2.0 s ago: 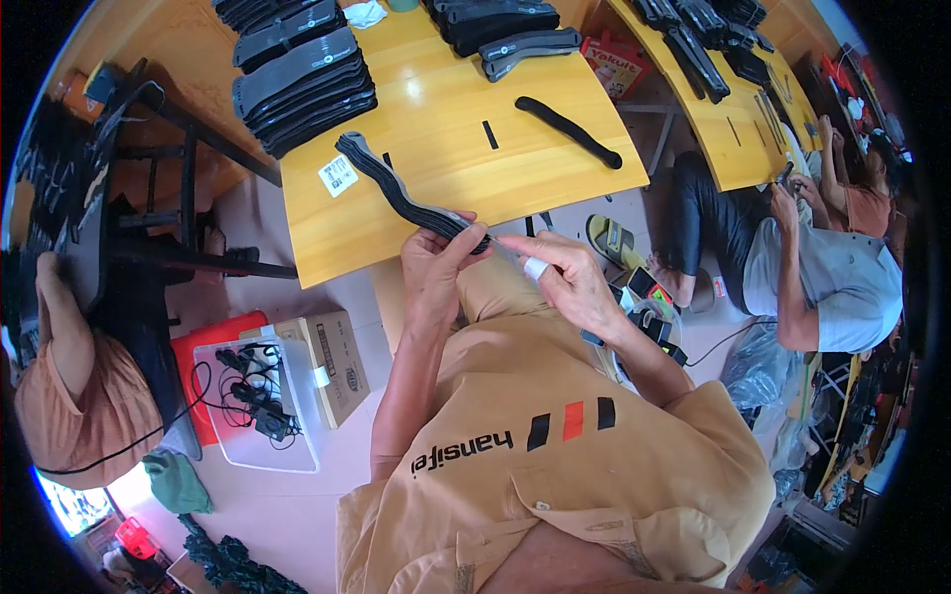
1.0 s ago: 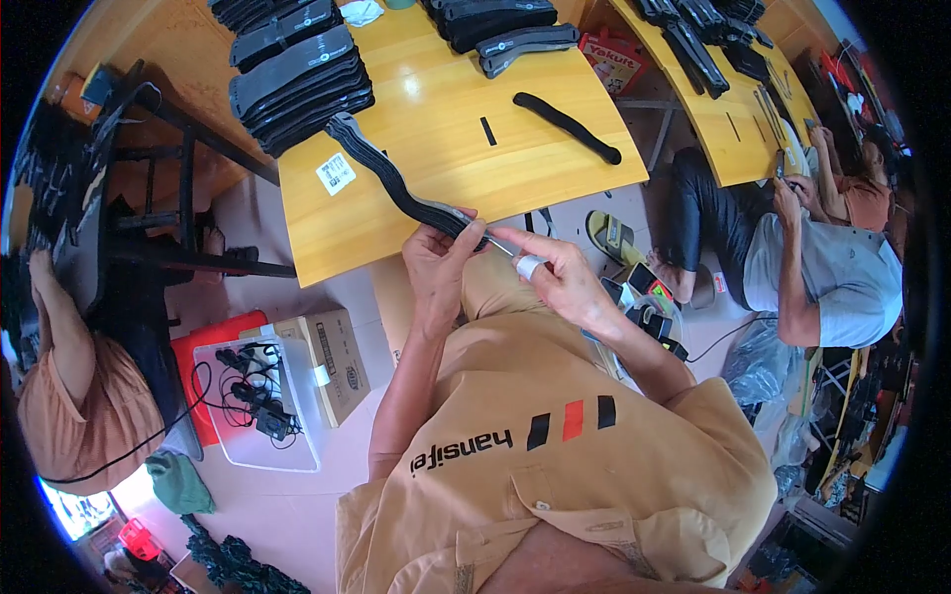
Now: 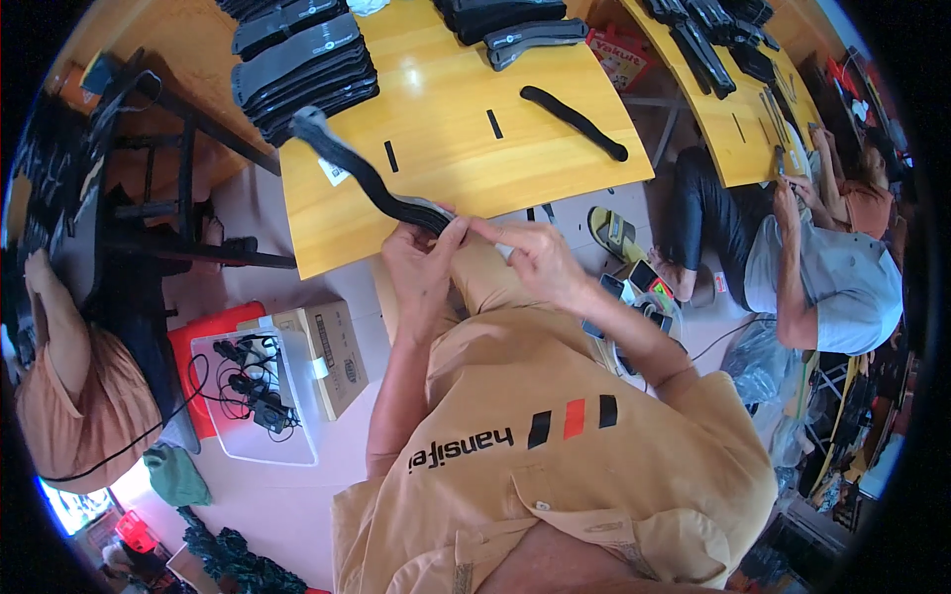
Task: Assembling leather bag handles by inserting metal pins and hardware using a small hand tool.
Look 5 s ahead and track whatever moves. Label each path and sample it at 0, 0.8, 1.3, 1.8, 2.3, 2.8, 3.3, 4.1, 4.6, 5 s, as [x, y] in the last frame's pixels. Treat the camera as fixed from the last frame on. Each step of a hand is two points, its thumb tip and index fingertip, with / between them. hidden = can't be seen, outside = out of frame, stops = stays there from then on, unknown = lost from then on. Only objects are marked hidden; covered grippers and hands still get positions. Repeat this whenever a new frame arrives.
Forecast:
bundle of gray and black straps: [374, 186] [390, 172] [367, 179] [405, 181] [445, 191] [482, 218] [502, 235] [325, 214] stops
awl with yellow handle: [502, 249] hidden hidden hidden [519, 237] [549, 250] [585, 267] hidden hidden [536, 200]
gray strap with white logo: hidden hidden hidden hidden hidden hidden [537, 224] [576, 114] [512, 125] [414, 217]
left hand: [463, 220]/[453, 211] [474, 227]/[456, 203] [463, 220]/[446, 200] [470, 233]/[466, 211] [472, 250]/[481, 231] [477, 238]/[496, 259] [433, 292]/[473, 310] [332, 243]/[337, 242] [405, 224]/[405, 215] [460, 195]/[460, 190]
right hand: [514, 243]/[477, 213] [537, 239]/[486, 218] [516, 234]/[477, 204] [532, 219]/[476, 197] [513, 244]/[499, 225] [504, 264]/[493, 266] [588, 178]/[580, 191] [617, 152]/[613, 149] [565, 168]/[562, 154] [533, 207]/[527, 198]

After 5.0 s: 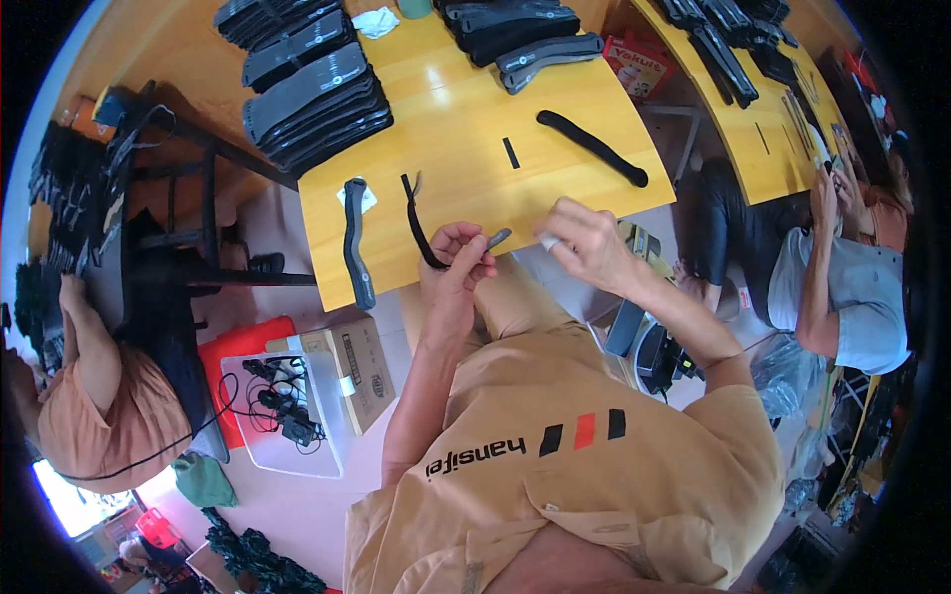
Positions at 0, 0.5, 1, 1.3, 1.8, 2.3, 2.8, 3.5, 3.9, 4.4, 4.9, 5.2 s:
bundle of gray and black straps: [352, 245] [352, 245] [352, 245] [352, 245] [352, 245] [352, 245] [352, 245] [352, 245] [352, 245] [354, 224] [370, 239] [400, 230]
awl with yellow handle: [553, 238] [562, 223] [569, 200] [556, 177] [538, 142] [527, 140] [521, 138] [531, 132] [534, 134] [547, 146] [509, 217] [479, 274]
gray strap with white logo: [431, 258] [472, 241] [458, 218] [454, 192] [453, 160] stops
left hand: [476, 237]/[476, 230] [468, 238]/[471, 228] [416, 229]/[418, 219] [409, 203]/[410, 198] [405, 170]/[404, 173] [404, 173]/[402, 177] [406, 175]/[403, 177] [404, 176]/[390, 172] [402, 180]/[400, 180] [347, 218]/[338, 217] [384, 249]/[375, 249] [413, 253]/[413, 243]
right hand: [550, 245]/[544, 235] [536, 222]/[535, 230] [541, 199]/[541, 203] [530, 178]/[532, 185] [519, 144]/[523, 148] [519, 138]/[521, 140] [518, 140]/[519, 140] [521, 132]/[522, 135] [523, 144]/[524, 143] [534, 147]/[533, 144] [447, 285]/[441, 262] [448, 290]/[446, 265]

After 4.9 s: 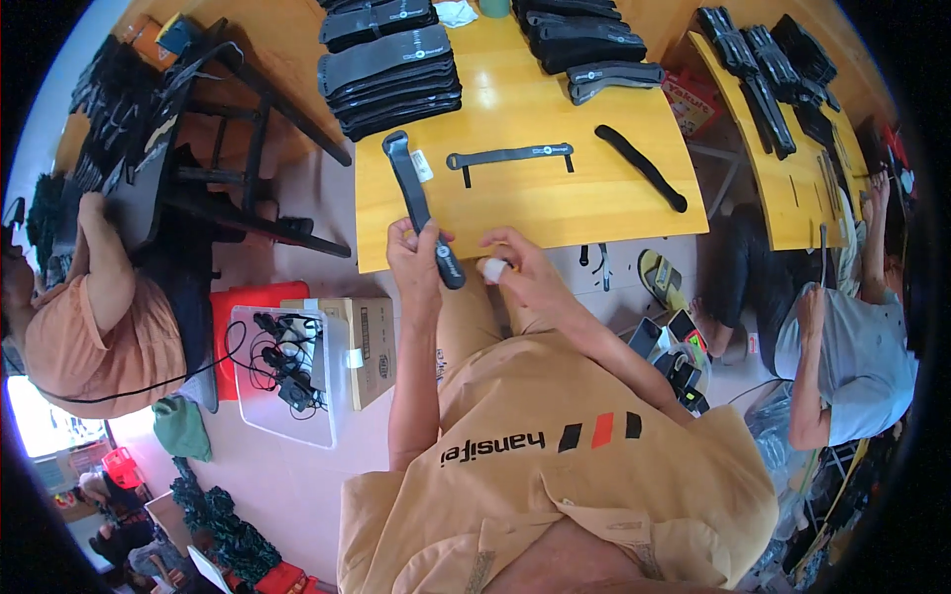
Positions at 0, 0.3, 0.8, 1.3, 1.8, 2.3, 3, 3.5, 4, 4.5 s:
bundle of gray and black straps: [419, 211] [454, 206] [408, 212] [401, 209] [414, 268] [407, 261] [431, 213] [472, 220] [526, 246] [543, 282]
awl with yellow handle: [558, 214] [524, 260] [518, 295] [512, 281] hidden hidden hidden [547, 280] [585, 265] [626, 248]
left hand: [434, 221]/[423, 220] [465, 228]/[464, 220] [439, 234]/[451, 225] [461, 234]/[450, 221] [497, 243]/[477, 224] [492, 246]/[478, 226] [500, 257]/[492, 232] [514, 290]/[513, 252] [541, 319]/[547, 282] [496, 370]/[544, 333]
right hand: [489, 267]/[487, 244] [492, 269]/[494, 246] [534, 289]/[508, 246] [535, 290]/[503, 238] [525, 272]/[504, 227] [528, 262]/[509, 228] [567, 281]/[515, 251] [578, 294]/[529, 285] [557, 324]/[551, 326] [635, 218]/[630, 241]

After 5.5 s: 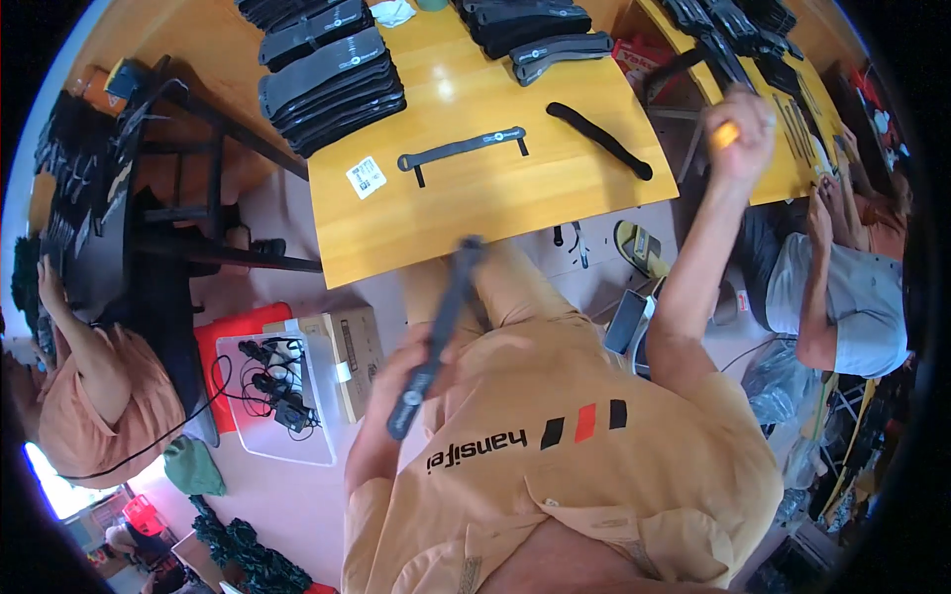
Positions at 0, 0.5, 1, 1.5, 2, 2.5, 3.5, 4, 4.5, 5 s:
bundle of gray and black straps: [441, 330] [354, 230] stops
awl with yellow handle: [727, 134] [651, 168] [597, 226] [577, 230] [574, 213] [565, 161] [551, 143] stops
gray strap with white logo: [676, 67] [578, 154] [522, 236] [484, 252] [477, 233] [464, 181] [463, 158] stops
left hand: [414, 337]/[451, 346] [358, 227]/[353, 228] [493, 225]/[493, 199] [486, 263]/[481, 263] [483, 241]/[478, 246] [413, 198]/[416, 202] [406, 172]/[402, 175] stops
right hand: [744, 100]/[745, 118] [638, 167]/[635, 157] [568, 230]/[557, 218] [549, 242]/[542, 237] [541, 216]/[539, 217] [538, 165]/[538, 171] [531, 144]/[534, 151] stops

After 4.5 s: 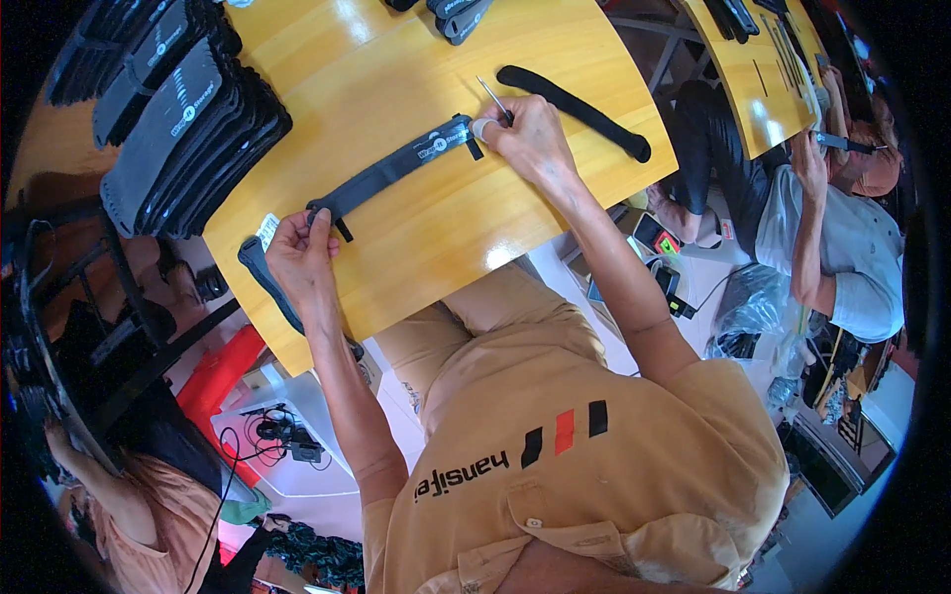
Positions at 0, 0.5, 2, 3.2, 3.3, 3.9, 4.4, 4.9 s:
bundle of gray and black straps: [279, 294] [279, 294] [279, 294] [339, 358] [324, 364] [334, 366] stops
awl with yellow handle: [507, 116] [505, 116] [506, 98] [490, 361] [503, 380] [485, 391] hidden hidden
left hand: [324, 210]/[321, 217] [324, 211]/[320, 216] [333, 193]/[302, 200] [384, 364]/[393, 340] [378, 364]/[390, 342] [369, 368]/[393, 347] [384, 363]/[404, 343] [383, 363]/[400, 343]
right hand: [484, 127]/[491, 134] [482, 124]/[489, 131] [482, 110]/[492, 106] [449, 378]/[433, 349] [469, 372]/[445, 350] [508, 380]/[448, 374] [520, 380]/[451, 386] [526, 376]/[454, 382]

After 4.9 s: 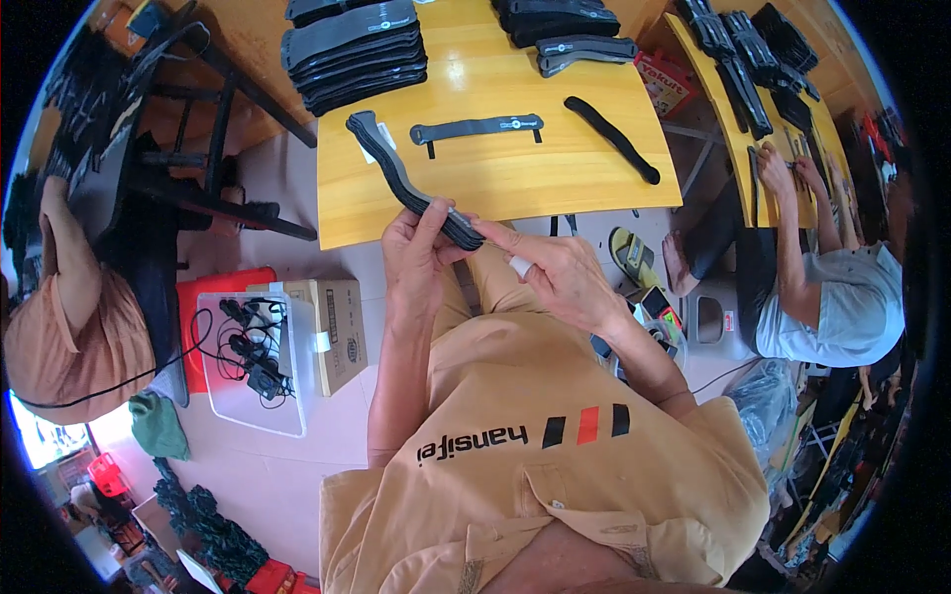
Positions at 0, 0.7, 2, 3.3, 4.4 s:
bundle of gray and black straps: [403, 186] [388, 185] [402, 189] [431, 191] [516, 222]
awl with yellow handle: hidden hidden hidden [519, 237] [574, 256]
gray strap with white logo: hidden hidden hidden [492, 212] [530, 239]
left hand: [436, 201]/[450, 204] [453, 213]/[446, 204] [471, 222]/[476, 216] [499, 234]/[500, 229] [490, 246]/[517, 257]
right hand: [537, 263]/[486, 221] [520, 277]/[479, 226] [513, 260]/[485, 225] [528, 229]/[506, 190] [551, 212]/[550, 226]

